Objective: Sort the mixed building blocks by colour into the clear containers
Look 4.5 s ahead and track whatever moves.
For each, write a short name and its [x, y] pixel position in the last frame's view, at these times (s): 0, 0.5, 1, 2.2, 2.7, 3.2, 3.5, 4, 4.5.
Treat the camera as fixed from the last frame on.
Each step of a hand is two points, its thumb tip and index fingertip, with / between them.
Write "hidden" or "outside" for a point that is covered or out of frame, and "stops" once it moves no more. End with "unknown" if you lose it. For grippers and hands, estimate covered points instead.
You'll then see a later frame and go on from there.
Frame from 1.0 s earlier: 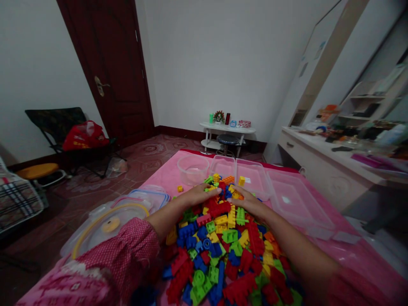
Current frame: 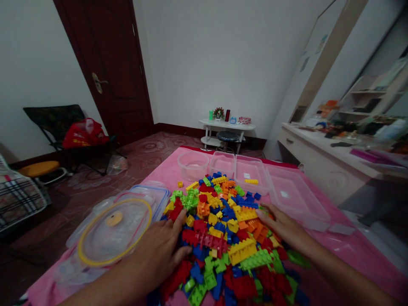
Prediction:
pile of mixed building blocks: [222, 238] [222, 235] [220, 239] [227, 222] stops
bunch of green blocks: hidden hidden hidden hidden hidden hidden [256, 214] [246, 216] [226, 197]
left hand: [187, 245]/[187, 213] [230, 231]/[215, 191] outside/[197, 234] [240, 213]/[240, 203] [237, 204]/[239, 200] [191, 191]/[196, 183] [194, 193]/[199, 187] [214, 183]/[212, 188] [227, 197]/[230, 194]
right hand: [258, 210]/[258, 205] [237, 199]/[233, 197] unknown

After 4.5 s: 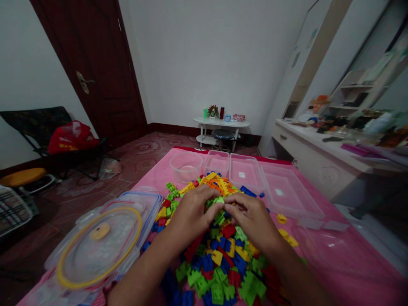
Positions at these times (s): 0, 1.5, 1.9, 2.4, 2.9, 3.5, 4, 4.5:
bunch of green blocks: [219, 202] [228, 202] [227, 202] [230, 200] [271, 188] [263, 174] [243, 178] [243, 178]
left hand: [220, 202]/[223, 198] [232, 205]/[229, 202] [231, 207]/[230, 207] [228, 204]/[230, 203] [222, 204]/[227, 203] [222, 211]/[226, 213] [222, 210]/[226, 211] [220, 206]/[226, 206]
right hand: [226, 205]/[223, 205] [232, 209]/[224, 204] [232, 212]/[227, 211] [230, 209]/[227, 207] [265, 197]/[263, 192] [258, 181]/[263, 181] [252, 175]/[254, 165] [220, 172]/[217, 168]

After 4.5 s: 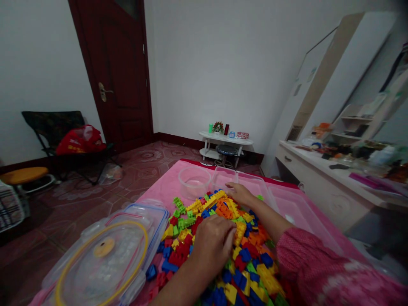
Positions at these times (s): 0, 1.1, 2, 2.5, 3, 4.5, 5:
bunch of green blocks: hidden [184, 221] [212, 218] [238, 221] [248, 229] [251, 191] [251, 191]
bunch of blue blocks: hidden hidden hidden hidden hidden [275, 223] [269, 251]
left hand: [233, 230]/[239, 230] [169, 175]/[178, 182] [199, 190]/[204, 196] [234, 225]/[234, 215] [243, 232]/[246, 226] [245, 265]/[251, 253] [239, 224]/[239, 223]
right hand: [228, 191]/[224, 186] [177, 211]/[173, 206] [213, 219]/[209, 212] [242, 227]/[240, 215] [243, 234]/[236, 224] [273, 229]/[267, 220] [272, 256]/[262, 244]

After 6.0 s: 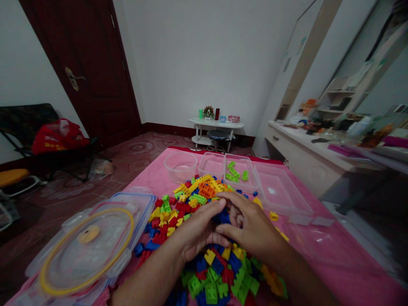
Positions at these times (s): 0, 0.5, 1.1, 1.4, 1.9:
bunch of blue blocks: [223, 218] [196, 192] [175, 156] hidden hidden
left hand: [225, 200]/[236, 207] [193, 181]/[197, 181] [180, 147]/[177, 149] [194, 161]/[190, 154] [189, 175]/[188, 179]
right hand: [222, 225]/[215, 197] [234, 200]/[231, 192] [227, 208]/[222, 207] [228, 208]/[222, 208] [234, 202]/[229, 201]

